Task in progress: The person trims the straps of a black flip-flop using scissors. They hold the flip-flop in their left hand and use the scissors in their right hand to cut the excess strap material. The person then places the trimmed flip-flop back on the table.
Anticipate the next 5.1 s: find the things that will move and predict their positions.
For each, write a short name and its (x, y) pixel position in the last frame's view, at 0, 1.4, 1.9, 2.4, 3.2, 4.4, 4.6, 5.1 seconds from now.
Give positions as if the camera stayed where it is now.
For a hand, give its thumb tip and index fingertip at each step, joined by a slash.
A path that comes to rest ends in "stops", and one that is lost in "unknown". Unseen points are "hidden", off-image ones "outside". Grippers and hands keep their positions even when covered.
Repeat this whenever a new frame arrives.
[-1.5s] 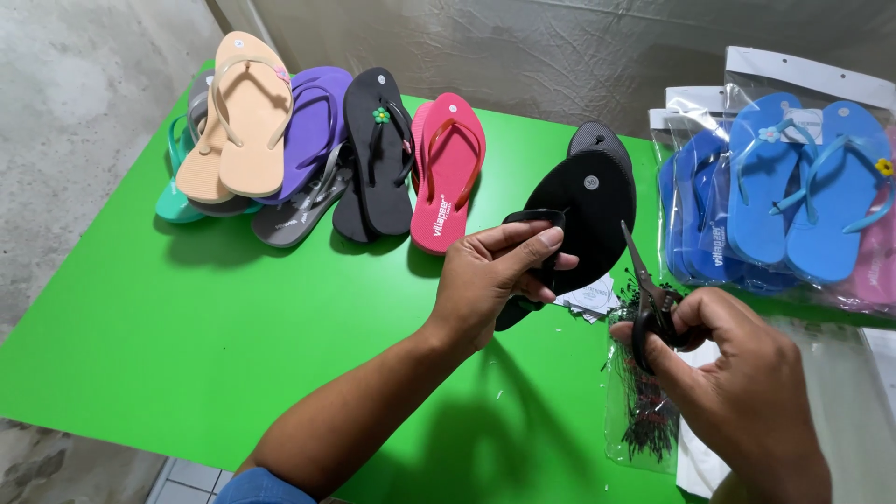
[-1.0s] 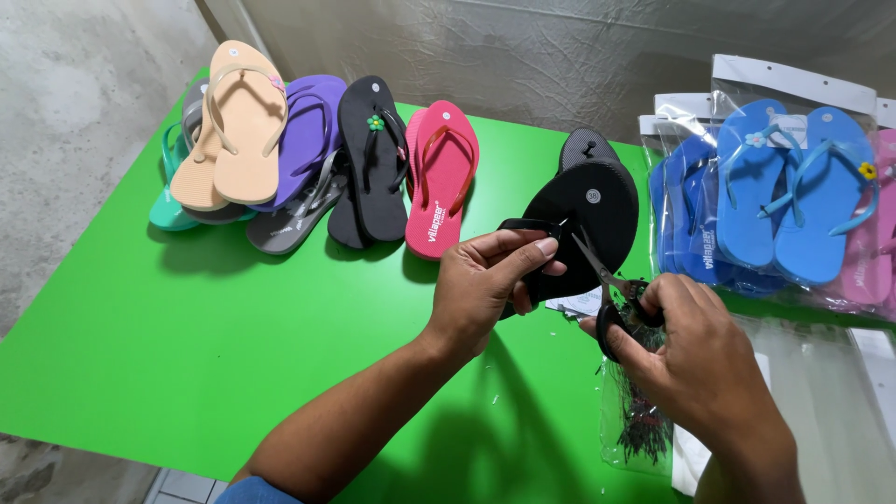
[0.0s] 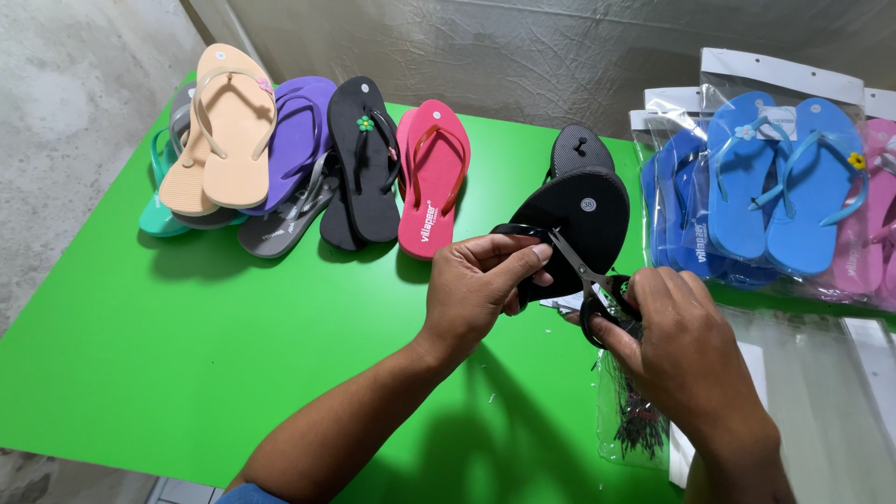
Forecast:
black flip-flop with white logo: (567, 232) (567, 235) (566, 235) (569, 237) (570, 261) (565, 280) (569, 282) (577, 296)
black-handled scissors: (592, 283) (589, 282) (593, 282) (592, 282) (661, 252) (693, 241) (698, 239) (695, 229)
left hand: (544, 249)/(546, 249) (543, 250)/(545, 251) (543, 249)/(545, 249) (548, 253)/(551, 252) (547, 252)/(552, 246) (543, 246)/(551, 245) (543, 249)/(552, 248) (556, 260)/(554, 272)
right hand: (594, 329)/(636, 315) (589, 332)/(629, 309) (601, 322)/(638, 316) (594, 329)/(632, 316) (609, 279)/(649, 259) (631, 272)/(670, 263) (636, 271)/(676, 263) (635, 262)/(671, 254)

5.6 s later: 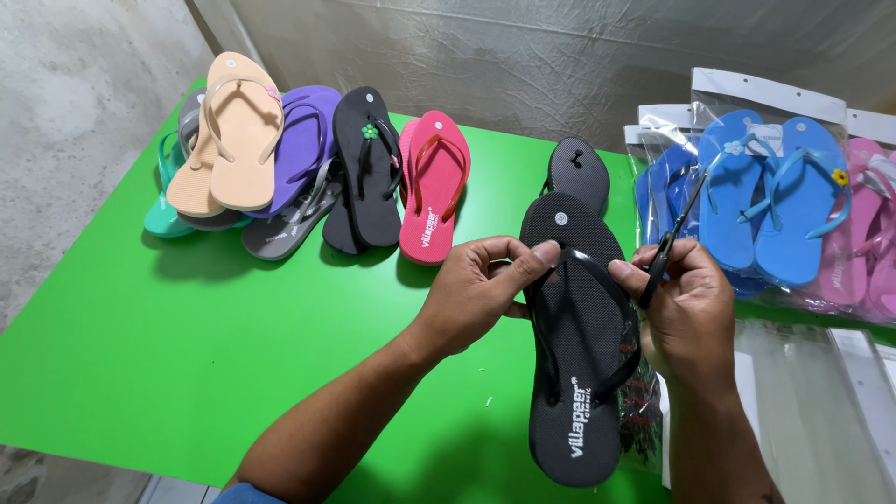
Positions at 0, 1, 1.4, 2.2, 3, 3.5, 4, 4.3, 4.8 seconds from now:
black flip-flop with white logo: (575, 325) (563, 328) (554, 317) (511, 218) (550, 211) (564, 188) (491, 175) (489, 177) (507, 194)
black-handled scissors: (669, 241) (674, 239) (681, 246) (679, 244) (751, 246) (821, 255) (629, 263) (605, 264) (602, 269)
left hand: (550, 250)/(538, 280) (548, 261)/(531, 228) (553, 276)/(562, 262) (485, 202)/(454, 196) (453, 184)/(462, 169) (515, 232)/(518, 205) (503, 224)/(485, 202) (502, 225)/(485, 196) (501, 227)/(504, 206)
right hand: (620, 267)/(648, 261) (611, 257)/(639, 253) (619, 271)/(647, 259) (612, 256)/(634, 254) (666, 262)/(708, 252) (790, 231)/(756, 245) (613, 276)/(621, 294) (591, 288)/(608, 308) (578, 295)/(619, 315)

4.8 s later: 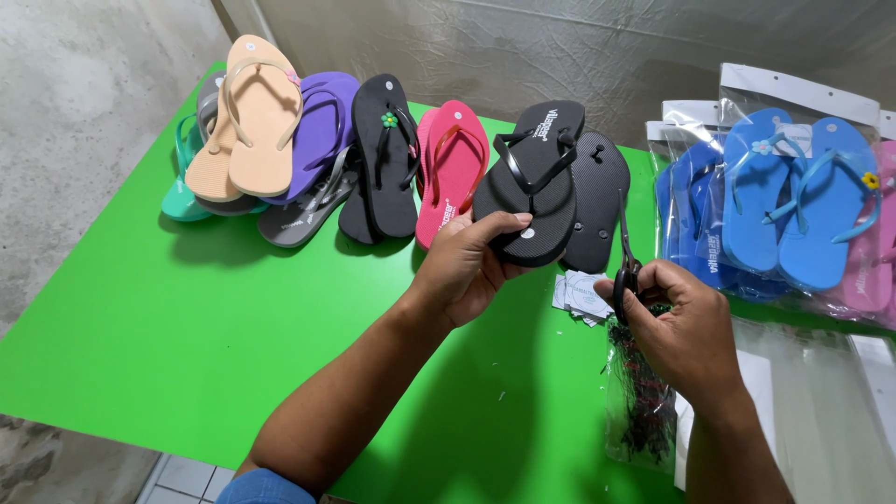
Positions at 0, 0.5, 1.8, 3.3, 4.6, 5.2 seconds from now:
black flip-flop with white logo: (532, 186) (577, 181) (603, 245) (611, 268) (627, 275) (628, 274)
black-handled scissors: (626, 266) (669, 253) (803, 247) (817, 245) stops
left hand: (525, 219)/(528, 199) (544, 269)/(537, 220) (535, 223)/(531, 210) (556, 253)/(569, 227) (562, 276)/(574, 240) (565, 321)/(578, 244)
right hand: (600, 291)/(641, 313) (650, 273)/(646, 275) (719, 257)/(769, 255) (729, 251)/(775, 252) (741, 242)/(776, 250) (738, 240)/(770, 248)

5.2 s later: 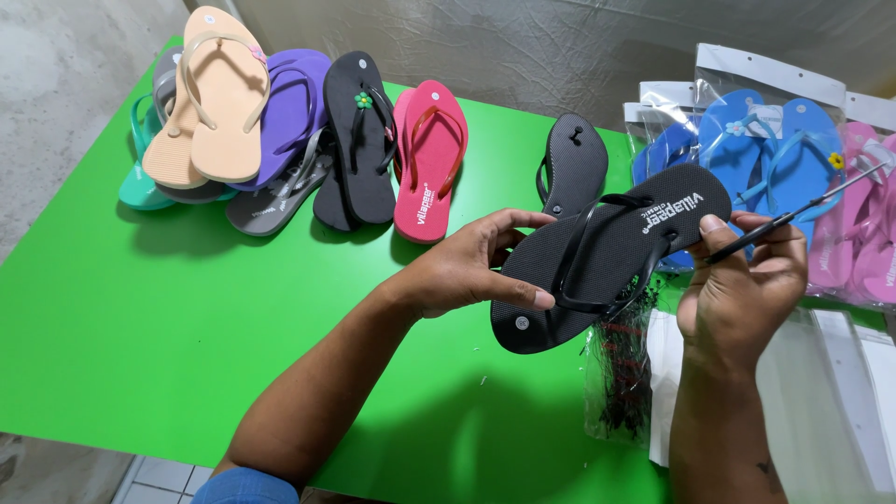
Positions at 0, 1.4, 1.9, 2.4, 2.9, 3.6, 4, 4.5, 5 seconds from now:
black flip-flop with white logo: (605, 255) (601, 154) (575, 158) (578, 199) (576, 206) (575, 163) (576, 167) (570, 177) (561, 146)
black-handled scissors: (787, 218) (775, 227) (590, 276) (590, 296) (589, 300) (573, 274) (575, 277) (574, 282) (555, 267)
left hand: (542, 304)/(556, 225) (510, 202)/(515, 167) (531, 216)/(531, 193) (532, 238)/(533, 230) (533, 244)/(533, 236) (538, 216)/(535, 203) (536, 216)/(535, 204) (537, 220)/(535, 209) (528, 203)/(524, 197)
right hand: (713, 218)/(743, 226) (738, 215)/(721, 232) (575, 299)/(583, 311) (582, 327)/(613, 327) (583, 330)/(629, 321) (563, 296)/(564, 315) (571, 301)/(582, 317) (567, 310)/(580, 322) (548, 293)/(549, 315)

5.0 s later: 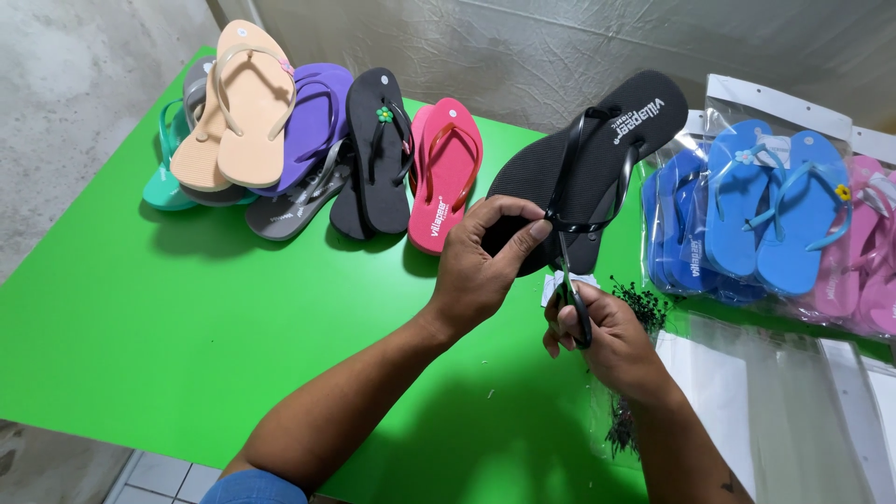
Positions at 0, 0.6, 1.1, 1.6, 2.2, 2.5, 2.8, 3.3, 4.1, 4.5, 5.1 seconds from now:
black flip-flop with white logo: (581, 168) (588, 179) (547, 164) (576, 190) (604, 256) (540, 205) (536, 222) (543, 233) (579, 259) (573, 259) (546, 275)
black-handled scissors: (568, 284) (575, 286) (575, 288) (832, 245) (797, 249) (673, 259) (646, 249) (635, 252) (687, 252) (670, 254) (627, 257)
left hand: (547, 221)/(543, 214) (552, 228)/(547, 221) (502, 201)/(519, 183) (501, 193)/(497, 167) (508, 190)/(527, 194) (478, 185)/(507, 191) (496, 188)/(512, 201) (515, 199)/(528, 214) (551, 235)/(564, 239) (523, 204)/(564, 232) (524, 223)/(504, 204)
right hand: (562, 309)/(561, 331) (577, 304)/(564, 332) (576, 310)/(572, 342) (812, 252)/(764, 263) (725, 278)/(760, 261) (626, 264)/(662, 261) (599, 268)/(621, 263) (587, 283)/(615, 268) (623, 274)/(666, 255) (603, 281)/(655, 262) (585, 287)/(614, 268)

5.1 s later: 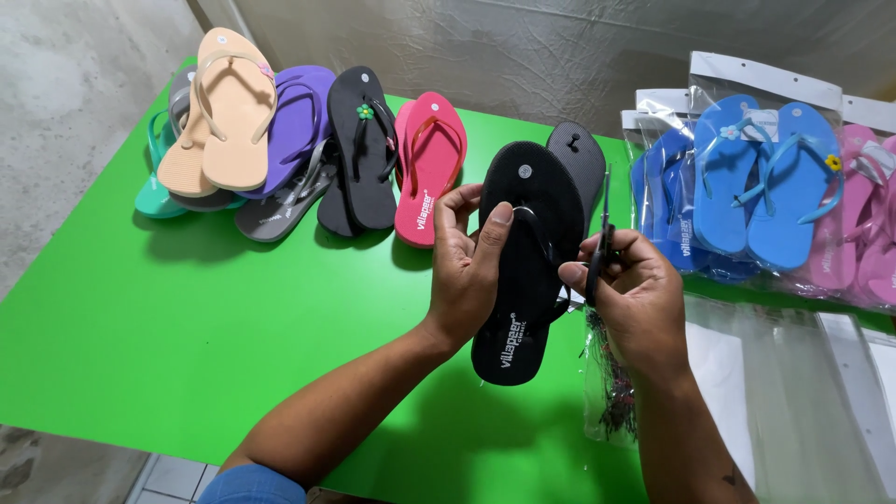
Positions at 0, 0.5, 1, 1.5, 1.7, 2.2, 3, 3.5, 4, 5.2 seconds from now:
black flip-flop with white logo: (524, 260) (528, 266) (533, 246) (544, 241) (545, 240) (538, 248) (503, 277) (486, 278) (488, 280) (521, 285)
black-handled scissors: (603, 238) (597, 243) (593, 249) (584, 276) (584, 278) (621, 261) (638, 251) (628, 249) (629, 249) (674, 218)
left hand: (497, 210)/(478, 193) (498, 215)/(502, 215) (516, 229)/(527, 228) (529, 246)/(541, 239) (531, 248)/(543, 239) (519, 235)/(527, 231) (475, 201)/(490, 207) (467, 203)/(481, 208) (486, 212)/(471, 230) (500, 207)/(540, 260)
right hand: (562, 270)/(592, 250) (553, 270)/(583, 247) (573, 285)/(603, 272) (574, 325)/(623, 312) (574, 327)/(622, 315) (612, 285)/(631, 306) (628, 267)/(633, 281) (620, 271)/(623, 285) (618, 267)/(622, 280) (618, 246)/(648, 236)

